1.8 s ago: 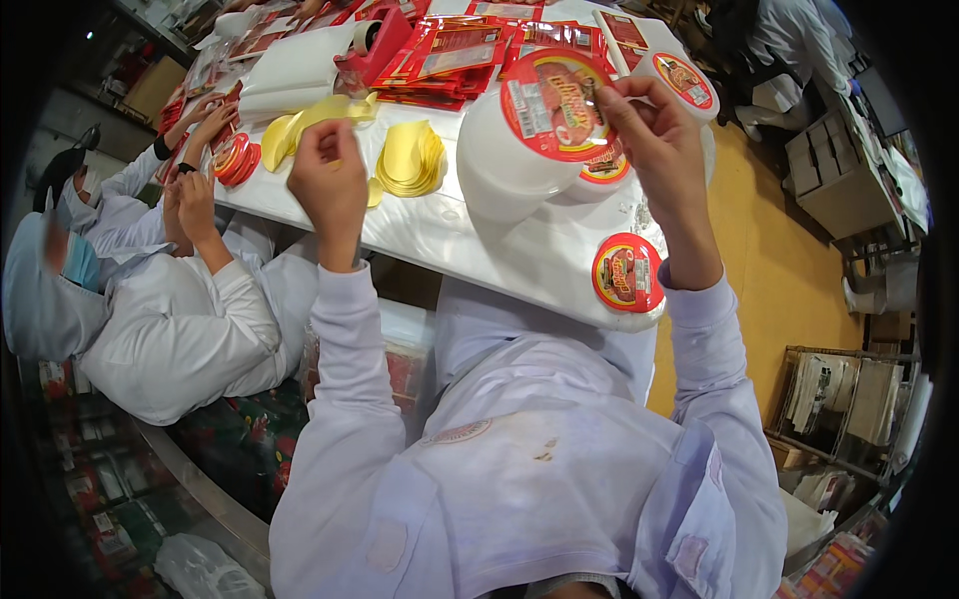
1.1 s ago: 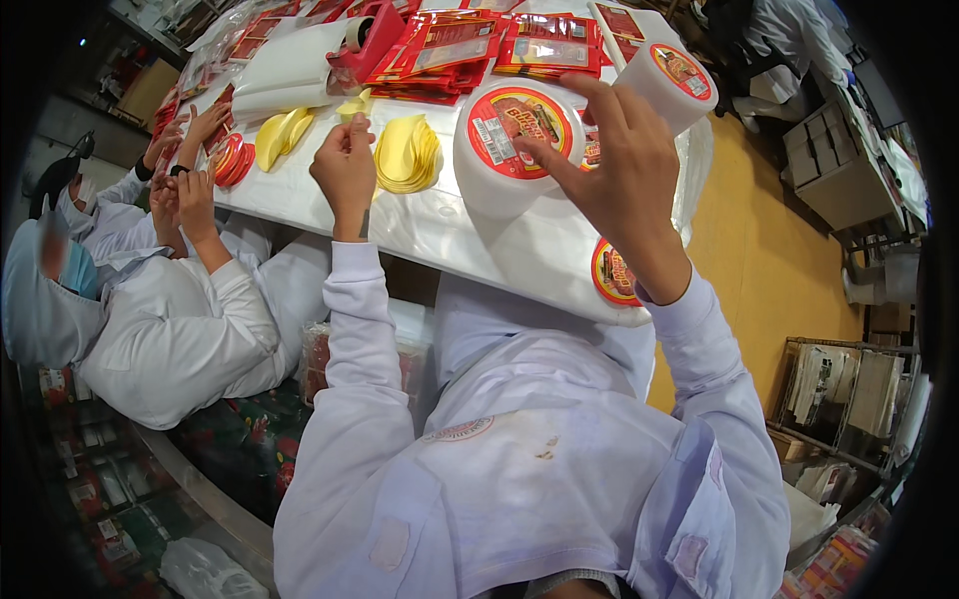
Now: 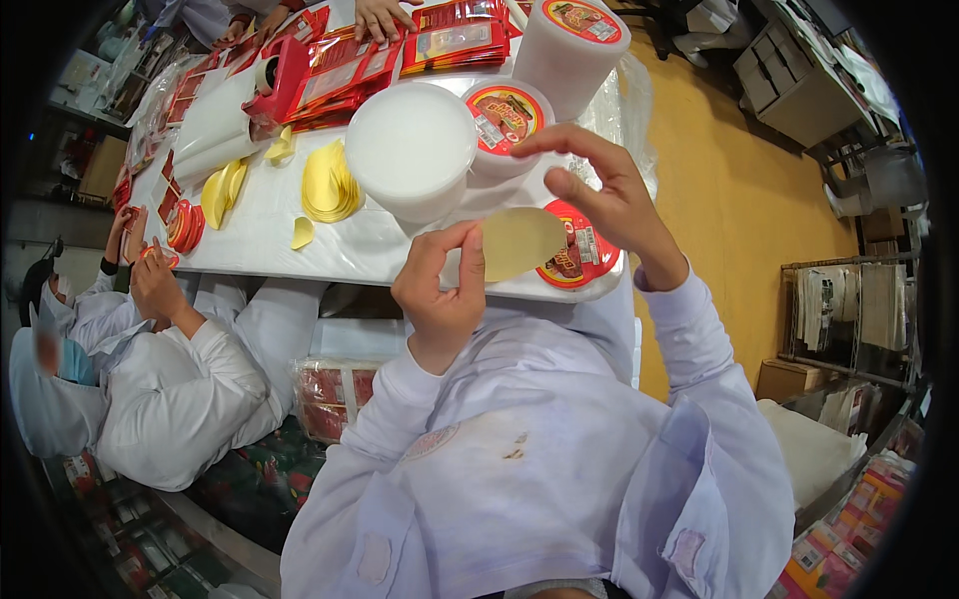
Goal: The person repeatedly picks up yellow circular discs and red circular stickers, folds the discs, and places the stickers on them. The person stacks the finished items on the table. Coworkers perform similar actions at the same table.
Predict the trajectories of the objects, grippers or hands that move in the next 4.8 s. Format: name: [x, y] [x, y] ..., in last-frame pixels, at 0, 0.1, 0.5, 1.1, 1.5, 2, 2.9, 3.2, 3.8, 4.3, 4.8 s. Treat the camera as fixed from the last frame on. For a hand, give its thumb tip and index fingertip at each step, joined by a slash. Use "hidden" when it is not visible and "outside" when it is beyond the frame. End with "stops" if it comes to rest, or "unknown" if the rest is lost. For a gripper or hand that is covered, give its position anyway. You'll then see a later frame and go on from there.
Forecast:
round red sticker: [517, 244] [506, 255] [453, 273] [442, 297] [451, 296] [442, 289] [415, 319] [398, 332] [404, 125] [403, 137] [392, 127]
round red sticker: hidden hidden hidden hidden hidden hidden [236, 228] [236, 228] [236, 228] [236, 228] [257, 214]
yellow backing paper disc: [517, 244] [509, 254] [492, 276] [464, 290] [480, 285] [467, 277] [458, 300] [390, 232] [325, 166] [329, 166] hidden
left hand: [474, 235]/[471, 229] [462, 227]/[465, 221] [441, 274]/[455, 240] [459, 308]/[466, 252] [482, 290]/[457, 244] [495, 260]/[464, 213] [449, 246]/[440, 241] [444, 252]/[434, 250] [299, 169]/[295, 171] [317, 169]/[311, 171] [304, 191]/[295, 195]
right hand: [529, 183]/[521, 154] [527, 231]/[523, 203] [478, 283]/[491, 241] [487, 279]/[491, 260] [495, 278]/[502, 253] [506, 257]/[506, 261] [461, 276]/[458, 234] [438, 276]/[445, 247] [456, 91]/[469, 93] [439, 115]/[458, 87] [452, 170]/[454, 157]

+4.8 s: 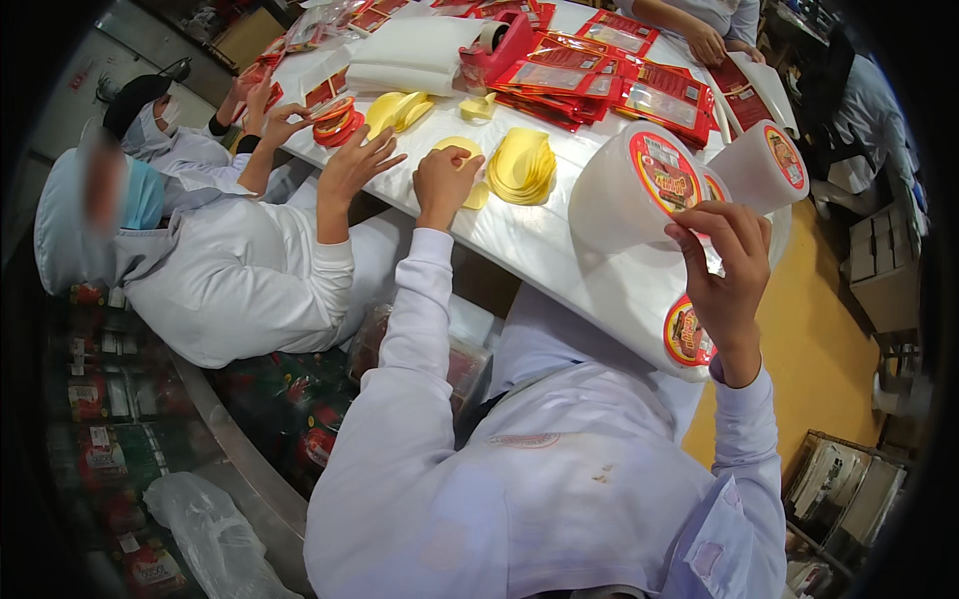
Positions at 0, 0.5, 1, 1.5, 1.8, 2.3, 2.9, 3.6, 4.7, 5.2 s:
round red sticker: [665, 174] [705, 190] [712, 200] hidden hidden hidden hidden hidden hidden hidden
round red sticker: [458, 157] [469, 149] [623, 291] [657, 184] [652, 180] [685, 165] [705, 198] stops
round red sticker: [691, 331] [691, 331] [691, 331] [691, 331] [691, 331] [693, 331] [651, 286] [692, 276] [717, 299] [703, 292]
translucent round plastic lid: [664, 175] [706, 192] [713, 201] hidden hidden hidden hidden hidden hidden hidden
translucent round plastic lid: hidden [644, 184] [644, 184] [644, 184] [644, 184] [665, 160] [697, 197] [710, 200] stops
yellow backing paper disc: [458, 157] [479, 150] [616, 289] [523, 139] [533, 151] hidden hidden hidden hidden hidden
left hand: [478, 160]/[465, 158] [437, 145]/[444, 146] [584, 266]/[614, 273] [520, 143]/[514, 143] [534, 157]/[519, 149] [682, 369]/[694, 345] [648, 296]/[658, 286] [676, 248]/[685, 233] [714, 302]/[705, 267] [715, 278]/[710, 263]
right hand: [673, 229]/[685, 222] [691, 242]/[695, 225] [634, 320]/[636, 307] [673, 167]/[684, 160] [649, 181]/[687, 149] [671, 223]/[686, 212] [684, 239]/[696, 233] [699, 275]/[730, 269] [707, 302]/[736, 290] [735, 295]/[725, 291]

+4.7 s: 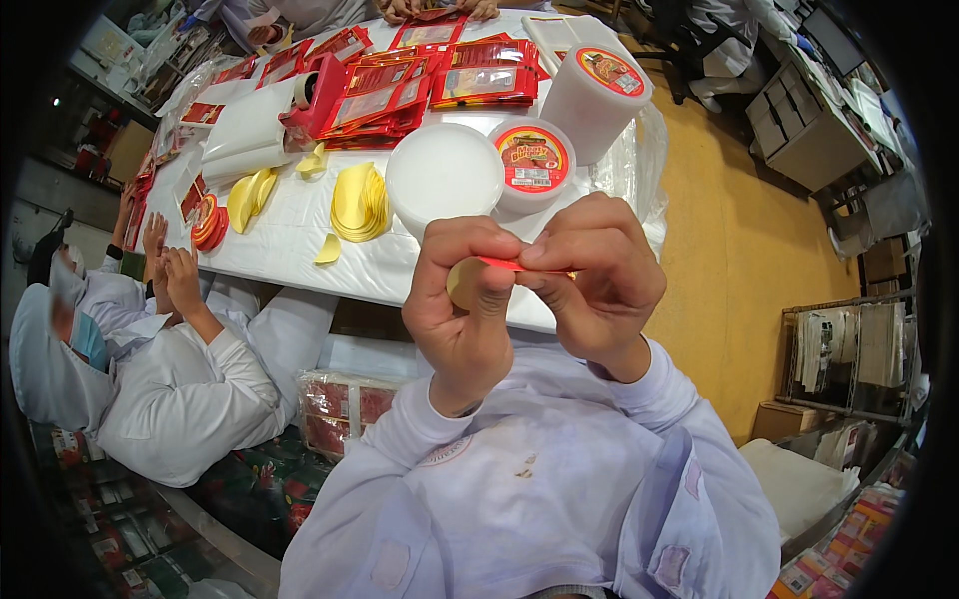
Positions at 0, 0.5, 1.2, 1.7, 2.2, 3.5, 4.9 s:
round red sticker: [502, 273] [499, 268] [514, 271] [461, 211] [455, 166] [524, 157] [524, 157]
round red sticker: [579, 284] [579, 284] [579, 284] [579, 284] [579, 284] [503, 275] [461, 295]
yellow backing paper disc: [479, 280] [498, 267] [515, 276] [418, 222] [357, 188] hidden hidden
yellow backing paper disc: hidden hidden hidden hidden hidden [504, 275] [446, 299]
left hand: [506, 275]/[494, 240] [519, 244]/[509, 230] [509, 256]/[528, 248] [394, 248]/[383, 235] [342, 190]/[333, 186] [480, 258]/[475, 241] [499, 289]/[473, 273]
right hand: [512, 274]/[526, 251] [546, 252]/[540, 252] [542, 224]/[522, 256] [498, 196]/[506, 167] [463, 161]/[494, 142] [541, 197]/[540, 183] [506, 303]/[509, 284]

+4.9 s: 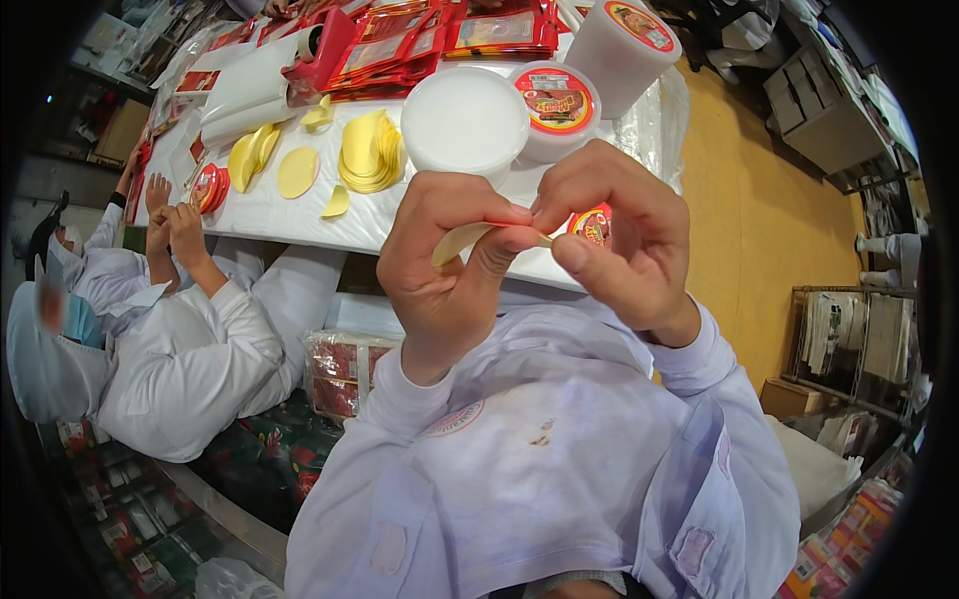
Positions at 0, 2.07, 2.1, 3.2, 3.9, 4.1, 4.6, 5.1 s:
round red sticker: [494, 237] [469, 110] [468, 114] [551, 93] stops
round red sticker: [298, 171] [298, 171] [298, 171] [356, 160] [547, 93] [516, 73] [468, 118] [465, 117]
translucent round plastic lid: [465, 121] [465, 121] [465, 121] [552, 93] stops
yellow backing paper disc: [477, 241] [367, 133] [367, 134] hidden hidden hidden hidden hidden
yellow backing paper disc: [298, 171] [298, 171] [298, 171] hidden [278, 176] [310, 121] [359, 143] hidden
left hand: [537, 232]/[508, 213] [360, 142]/[354, 138] [360, 143]/[355, 138] [301, 170]/[317, 157] [249, 214]/[267, 197] [328, 133]/[321, 137] [392, 161]/[389, 165] [603, 299]/[588, 281]
right hand: [545, 247]/[550, 226] [475, 102]/[505, 81] [473, 106]/[505, 81] [567, 144]/[564, 118] [586, 67]/[611, 29] [537, 50]/[547, 39] [473, 115]/[496, 54] [486, 191]/[487, 155]

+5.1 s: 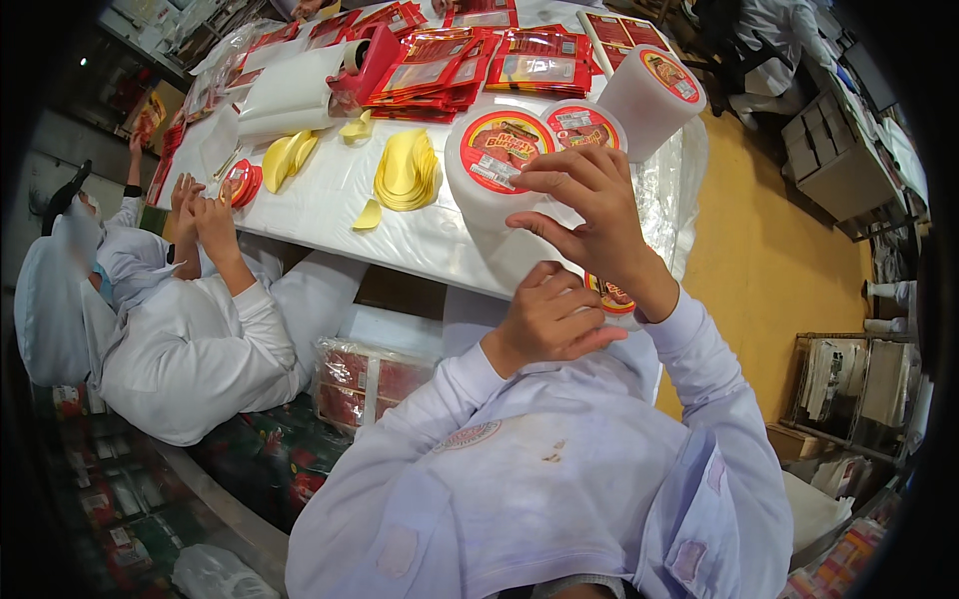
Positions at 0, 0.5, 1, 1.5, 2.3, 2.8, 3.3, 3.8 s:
round red sticker: [506, 151] [511, 142] [585, 137] stops
round red sticker: [610, 289] [610, 289] [611, 291] [592, 246] [598, 267] [568, 254] [587, 272] [505, 257]
translucent round plastic lid: [505, 151] [508, 144] [584, 137] stops
yellow backing paper disc: hidden hidden hidden [567, 248] [537, 275] [534, 254] [571, 278] [498, 226]
left hand: [615, 333]/[603, 314] [613, 334]/[616, 297] [596, 327]/[612, 307] [529, 214]/[542, 209] [567, 285]/[547, 244] [580, 261]/[556, 246] [559, 261]/[577, 254] [464, 238]/[458, 220]
right hand: [519, 222]/[524, 189] [530, 202]/[541, 183] [584, 185]/[591, 168] [586, 245]/[591, 225] [577, 273]/[588, 250] [595, 270]/[593, 260] [593, 243]/[578, 257] [550, 220]/[553, 198]

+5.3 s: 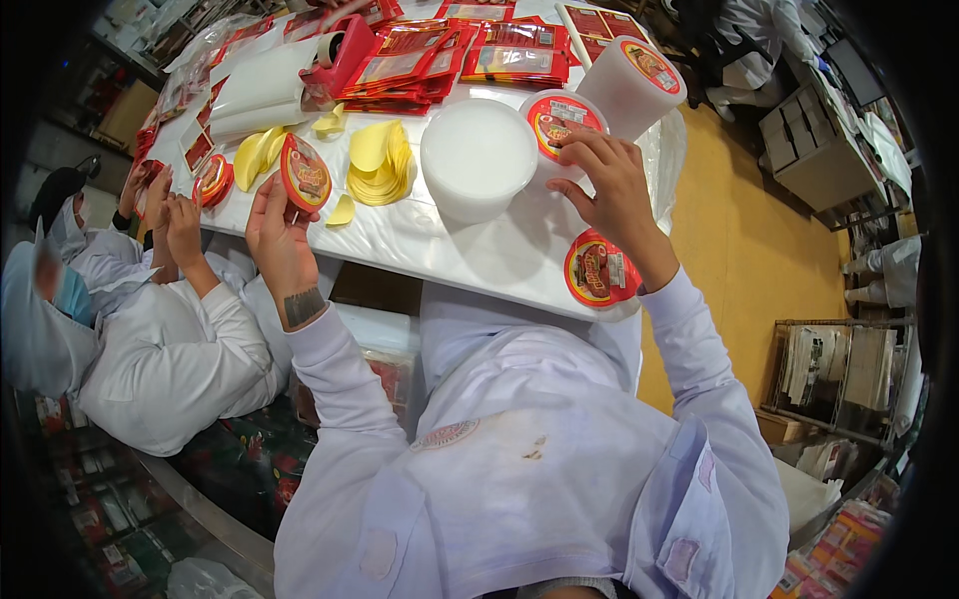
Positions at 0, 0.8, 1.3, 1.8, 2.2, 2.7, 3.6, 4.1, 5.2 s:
round red sticker: [565, 127] [539, 107] [539, 107] [539, 107] hidden hidden hidden hidden hidden
round red sticker: [304, 174] [507, 93] [473, 146] [556, 69] [559, 121] stops
round red sticker: [602, 268] [602, 268] [602, 268] [600, 260] [553, 259] [535, 272] [502, 265] [540, 273] [479, 143]
translucent round plastic lid: [479, 150] [479, 150] [479, 150] [555, 71] [557, 121] [565, 118] stops
yellow backing paper disc: hidden [344, 112] [374, 150] hidden hidden hidden hidden hidden hidden
yellow backing paper disc: hidden hidden hidden hidden [547, 260] [520, 281] [473, 267] [529, 284] [375, 154]
left hand: [272, 179]/[281, 171] [338, 121]/[336, 123] [346, 126]/[342, 129] [602, 312]/[608, 284] [527, 246]/[523, 232] [494, 240]/[502, 223] [549, 265]/[522, 244] [528, 252]/[536, 248] [346, 141]/[340, 144]
right hand: [557, 179]/[569, 162] [549, 83]/[551, 86] [493, 134]/[523, 83] [566, 127]/[575, 121] [560, 173]/[571, 147] [541, 257]/[560, 236] [563, 272]/[559, 259] [557, 235]/[541, 257] [489, 149]/[519, 116]

